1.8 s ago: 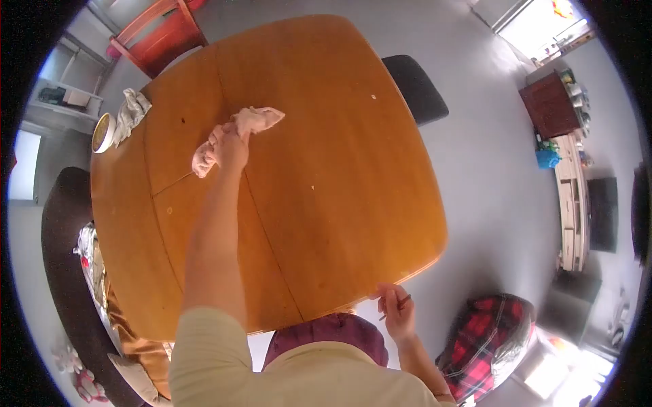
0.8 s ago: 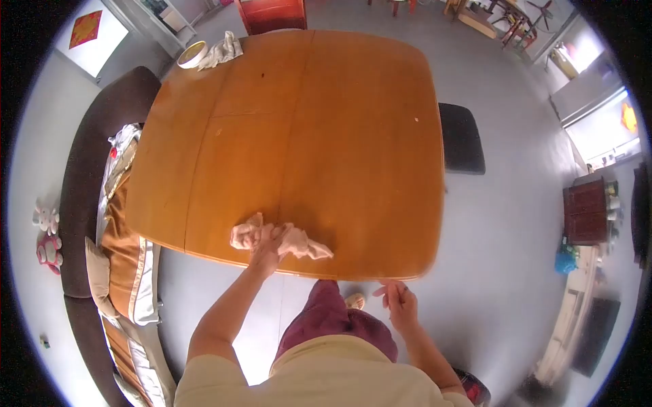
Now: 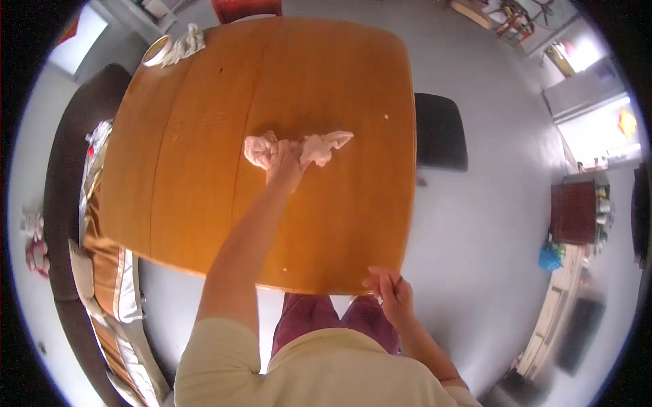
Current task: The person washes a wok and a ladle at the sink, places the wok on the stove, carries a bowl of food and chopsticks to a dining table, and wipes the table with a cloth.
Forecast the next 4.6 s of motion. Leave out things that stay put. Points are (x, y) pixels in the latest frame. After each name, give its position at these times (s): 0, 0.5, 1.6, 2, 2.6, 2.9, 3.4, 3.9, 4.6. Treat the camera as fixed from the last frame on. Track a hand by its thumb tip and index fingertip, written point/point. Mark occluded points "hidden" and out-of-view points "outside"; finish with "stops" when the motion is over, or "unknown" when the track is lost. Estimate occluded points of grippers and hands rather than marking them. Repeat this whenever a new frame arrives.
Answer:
pink cloth: (293, 150) (315, 273) (389, 134) (387, 126) (378, 125) (375, 122) (373, 169) (380, 47) (380, 83)
pair of wooden chopsticks: (394, 287) (458, 293) (499, 181) (504, 148) (480, 120) (475, 105) (467, 83) (459, 65) (381, 50)
left hand: (307, 159)/(300, 142) (332, 283)/(321, 273) (404, 140)/(394, 129) (396, 121)/(381, 109) (392, 127)/(384, 105) (384, 128)/(379, 110) (402, 173)/(385, 161) (401, 54)/(390, 39) (392, 88)/(380, 89)
right hand: (383, 275)/(372, 268) (446, 291)/(436, 289) (486, 170)/(475, 173) (498, 145)/(490, 148) (470, 116)/(462, 119) (453, 114)/(444, 116) (426, 100)/(419, 106) (446, 59)/(441, 65) (366, 50)/(364, 58)

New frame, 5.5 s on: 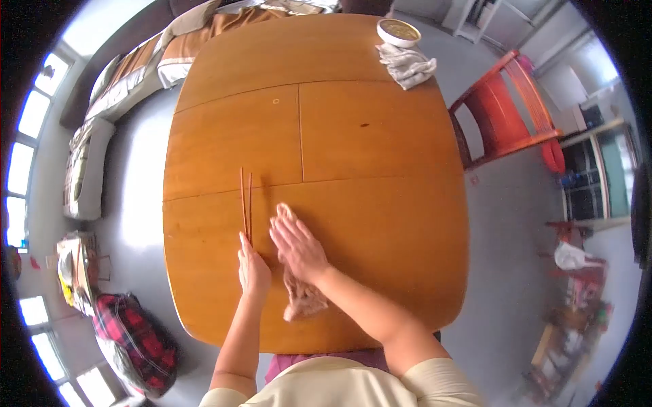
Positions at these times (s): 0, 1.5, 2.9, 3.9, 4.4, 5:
pink cloth: (298, 270) (439, 294) (473, 272) (470, 153) (447, 197) (424, 104)
pair of wooden chopsticks: (247, 214) (263, 219) (399, 215) (383, 203) (387, 198) (369, 141)
left hand: (256, 256)/(239, 234) (258, 266)/(247, 238) (391, 261)/(382, 235) (385, 248)/(374, 229) (403, 234)/(383, 222) (395, 162)/(369, 154)
right hand: (284, 248)/(273, 226) (438, 289)/(458, 283) (472, 269)/(485, 248) (469, 142)/(467, 143) (452, 206)/(441, 198) (424, 103)/(412, 87)

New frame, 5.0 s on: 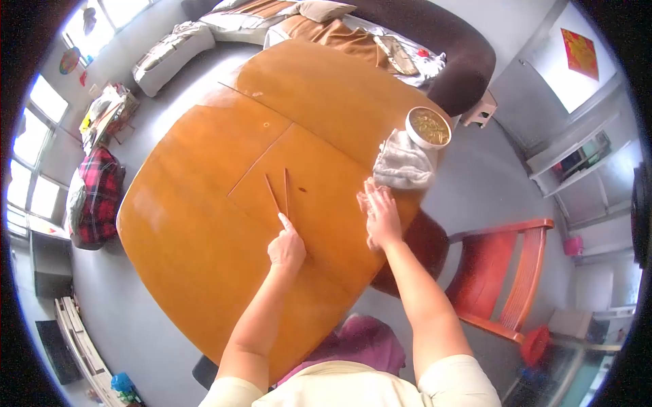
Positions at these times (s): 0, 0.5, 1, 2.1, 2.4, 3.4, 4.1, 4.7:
pink cloth: (370, 212) (375, 205) (406, 194) (430, 170) (433, 167) (430, 164) (387, 136) (431, 146)
pair of wooden chopsticks: (281, 207) (296, 207) stops
light grey cloth: (404, 163) (404, 163) (385, 162) (317, 143) stops
white bowl of food: (428, 128) (428, 128) (428, 128) (428, 128) (428, 128) (389, 165) (370, 192) (370, 192)
left hand: (294, 239)/(277, 216) (381, 191)/(369, 167) (379, 171)/(383, 157) (365, 144)/(365, 117) (425, 140)/(414, 126) (384, 180)/(371, 162) (355, 213)/(339, 190) (412, 219)/(418, 201)
right hand: (372, 211)/(370, 188) (371, 211)/(368, 192) (406, 199)/(398, 185) (430, 170)/(437, 156) (431, 176)/(433, 159) (427, 179)/(428, 163) (388, 138)/(379, 128) (426, 149)/(428, 136)

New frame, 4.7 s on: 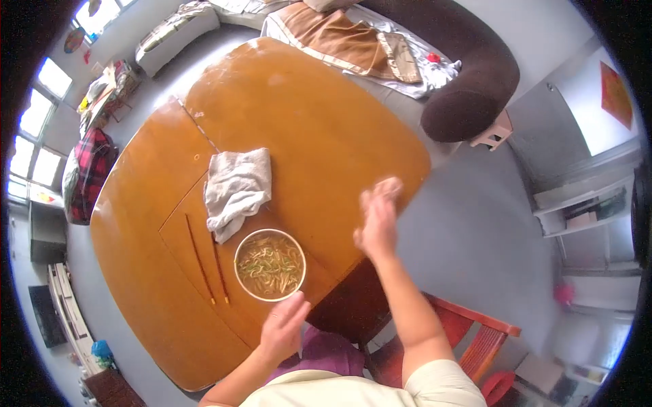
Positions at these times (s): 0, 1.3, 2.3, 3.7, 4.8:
pink cloth: (378, 207) (332, 281) (227, 398) outside (192, 377)
left hand: (296, 320)/(305, 304) (258, 382)/(268, 379) outside outside/(224, 394) (175, 396)/(158, 385)
right hand: (369, 211)/(378, 192) (339, 273)/(352, 262) (237, 395)/(222, 392) outside (199, 381)/(201, 363)

